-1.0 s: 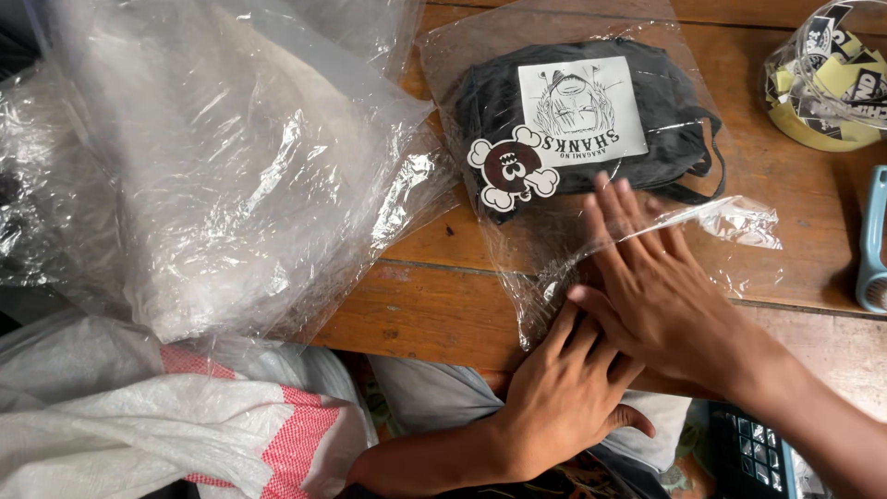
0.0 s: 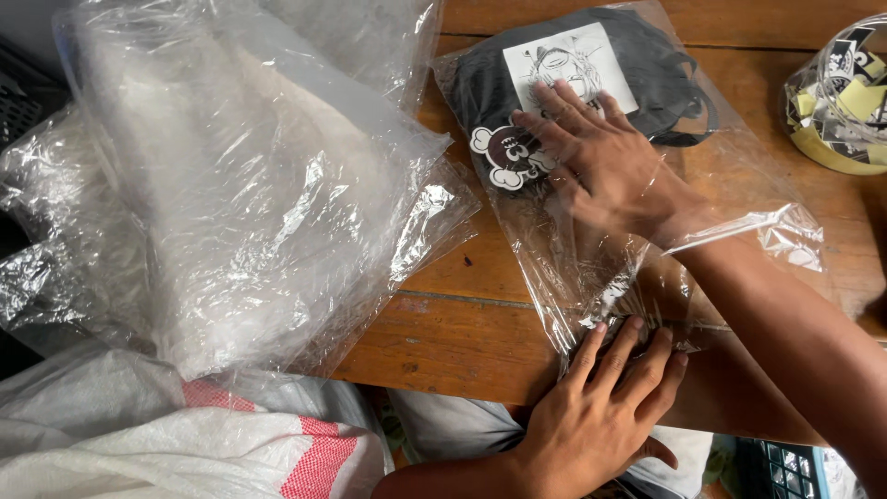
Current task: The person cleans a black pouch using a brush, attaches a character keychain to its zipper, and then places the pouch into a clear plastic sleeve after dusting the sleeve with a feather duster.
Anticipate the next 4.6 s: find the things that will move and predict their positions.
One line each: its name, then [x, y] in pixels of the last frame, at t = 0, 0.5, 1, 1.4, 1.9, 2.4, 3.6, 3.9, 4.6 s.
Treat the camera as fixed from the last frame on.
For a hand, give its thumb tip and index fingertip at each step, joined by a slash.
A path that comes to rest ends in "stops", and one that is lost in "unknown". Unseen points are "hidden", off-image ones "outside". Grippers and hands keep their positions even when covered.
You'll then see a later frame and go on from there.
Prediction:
clear plastic sleeve: [624, 215] [592, 212] [612, 219] [655, 219] [632, 210] [632, 203] [605, 198] [613, 201] [616, 223]
black rectangular sticker with white lettering: hidden hidden hidden hidden hidden outside [572, 79] [572, 89] [572, 89]
left hand: [669, 416]/[681, 365] [691, 472]/[689, 363] outside/[734, 424] [790, 490]/[772, 381] [763, 470]/[748, 344] [766, 473]/[748, 340] [757, 483]/[753, 340] [743, 471]/[741, 334] outside/[646, 480]
right hand: [549, 184]/[519, 115] [576, 213]/[585, 114] [871, 203]/[826, 187] [838, 77]/[862, 84] [857, 54]/[863, 54] outside [588, 170]/[610, 98] [573, 166]/[587, 88] [740, 425]/[713, 362]

